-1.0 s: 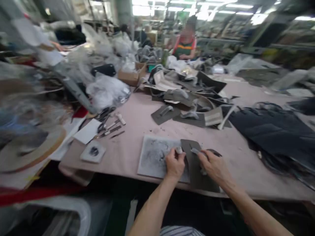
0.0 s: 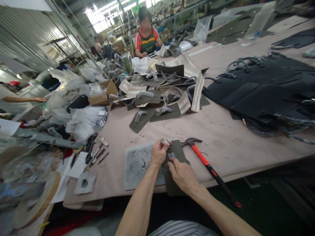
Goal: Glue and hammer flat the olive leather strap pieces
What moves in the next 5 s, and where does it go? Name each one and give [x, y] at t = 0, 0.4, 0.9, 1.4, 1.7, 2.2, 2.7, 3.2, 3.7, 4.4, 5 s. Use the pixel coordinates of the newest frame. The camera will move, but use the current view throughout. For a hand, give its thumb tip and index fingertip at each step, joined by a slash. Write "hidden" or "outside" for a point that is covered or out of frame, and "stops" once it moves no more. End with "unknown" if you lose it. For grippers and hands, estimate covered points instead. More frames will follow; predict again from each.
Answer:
red-handled claw hammer: [207, 165] [207, 165] [204, 164] [205, 138] [197, 136] [203, 152] [207, 160] [207, 160] [207, 160] [207, 160] [206, 157]
cylindrical metal punch: [165, 143] [166, 143] [168, 144] [169, 144] [170, 146] [170, 146] [161, 140] [158, 145] [161, 143] [162, 149] [165, 150]
olive leather panel with wrapped handle: [175, 168] [175, 168] [177, 170] [177, 170] [177, 170] [177, 170] [172, 172] [175, 172] [173, 176] [173, 177] [175, 178]
left hand: [169, 143]/[167, 141] [170, 144]/[169, 143] [170, 147]/[172, 145] [170, 147]/[173, 146] [171, 148]/[173, 147] [171, 148]/[173, 147] [166, 141]/[164, 140] [164, 145]/[162, 143] [166, 146]/[165, 145] [166, 151]/[167, 149] [168, 153]/[169, 151]
right hand: [170, 163]/[171, 162] [171, 164]/[171, 160] [207, 168]/[209, 169] [199, 148]/[203, 155] [196, 145]/[205, 151] [202, 156]/[207, 161] [179, 171]/[172, 168] [177, 161]/[177, 158] [164, 165]/[167, 155] [166, 165]/[168, 161] [205, 161]/[208, 160]

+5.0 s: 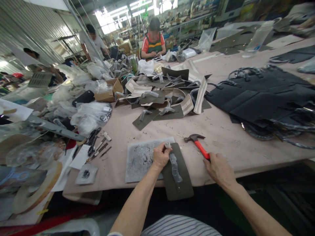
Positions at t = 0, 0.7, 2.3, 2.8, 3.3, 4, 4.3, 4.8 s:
red-handled claw hammer: [206, 155] [195, 140] [205, 156] [205, 156] [205, 156] [205, 156] [205, 156] [208, 155]
cylindrical metal punch: [167, 146] [169, 148] hidden hidden [162, 143] [156, 141] [165, 140] [167, 140]
olive leather panel with wrapped handle: [176, 172] [176, 173] [133, 145] hidden hidden hidden hidden hidden
olive leather panel with wrapped handle: [144, 118] [144, 118] [144, 118] [142, 121] [148, 120] [178, 166] [178, 167] [178, 168]
right hand: [205, 158]/[207, 158] [197, 144]/[205, 151] [145, 134]/[145, 135] [137, 121]/[133, 117] [148, 117]/[147, 118] [173, 155]/[174, 151] [171, 155]/[172, 155] [207, 158]/[211, 157]

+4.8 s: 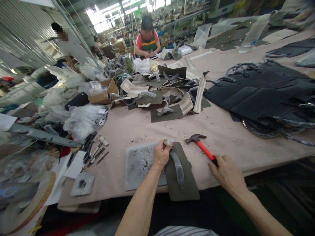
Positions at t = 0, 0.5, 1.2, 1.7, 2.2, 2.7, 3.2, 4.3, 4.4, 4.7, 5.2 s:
red-handled claw hammer: [211, 157] [206, 154] [202, 153] [203, 151] [209, 161] [209, 161] [209, 158] [286, 102] [227, 138] [204, 156] [213, 134]
cylindrical metal punch: [167, 143] [170, 143] [172, 147] [172, 146] [150, 131] [166, 141] [168, 144] [172, 145] [172, 147] [174, 145] [172, 146]
left hand: [171, 144]/[171, 144] [172, 147]/[173, 145] [173, 149]/[175, 148] [175, 149]/[175, 148] [158, 134]/[155, 133] [172, 143]/[169, 142] [173, 146]/[172, 145] [173, 150]/[175, 148] [174, 150]/[176, 149] [174, 150]/[175, 145] [175, 150]/[175, 148]
right hand: [210, 160]/[214, 158] [202, 153]/[203, 159] [199, 150]/[209, 158] [198, 159]/[194, 149] [181, 157]/[178, 157] [177, 162]/[177, 158] [208, 158]/[212, 156] [237, 131]/[238, 139] [215, 145]/[220, 152] [201, 158]/[206, 164] [207, 144]/[214, 152]

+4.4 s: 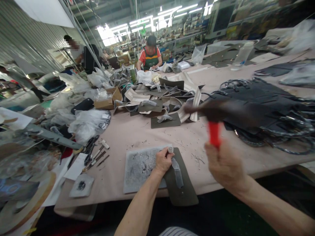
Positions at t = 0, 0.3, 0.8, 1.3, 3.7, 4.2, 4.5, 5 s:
red-handled claw hammer: [215, 141] [199, 159] [205, 138] [199, 157] [204, 159] stops
cylindrical metal punch: [170, 151] [172, 149] [170, 150] [171, 151] [155, 149] stops
olive leather panel with wrapped handle: [165, 121] [165, 121] [165, 121] [165, 121] [165, 121] [165, 121] [164, 119] [166, 131]
left hand: [172, 154]/[174, 152] [173, 153]/[173, 149] [173, 154]/[173, 152] [173, 154]/[173, 153] [158, 151]/[161, 151] unknown
right hand: [205, 145]/[210, 153] [196, 160]/[201, 167] [199, 146]/[206, 153] [198, 159]/[201, 165] unknown

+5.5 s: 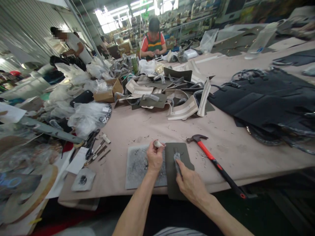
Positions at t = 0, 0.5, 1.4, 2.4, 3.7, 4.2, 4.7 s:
red-handled claw hammer: [213, 161] [213, 161] [208, 157] [210, 152] [214, 161] [214, 161] [210, 157]
cylindrical metal punch: [157, 144] [169, 145] [173, 148] [175, 148] [159, 140] [170, 145] [173, 146]
olive leather panel with wrapped handle: [179, 170] [182, 174] [184, 175] [183, 175] [182, 173] [184, 175] [185, 175]
left hand: [163, 145]/[159, 141] [175, 146]/[173, 145] [176, 150]/[177, 148] [176, 151]/[178, 151] [166, 140]/[161, 136] [175, 146]/[173, 145] [176, 149]/[177, 149]
right hand: [180, 173]/[176, 160] [180, 175]/[176, 161] [203, 160]/[204, 164] [211, 161]/[218, 166] [180, 161]/[181, 152] [188, 160]/[188, 153] [210, 166]/[211, 166]

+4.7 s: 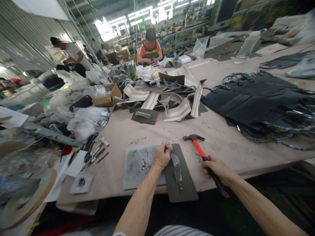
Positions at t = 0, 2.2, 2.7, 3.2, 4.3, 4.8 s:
cylindrical metal punch: [168, 146] hidden [137, 159] hidden [139, 165] [139, 163]
olive leather panel with wrapped handle: [180, 173] hidden [176, 169] outside hidden hidden
olive leather panel with wrapped handle: [144, 116] [144, 116] [144, 116] [144, 116] [148, 132] [172, 176]

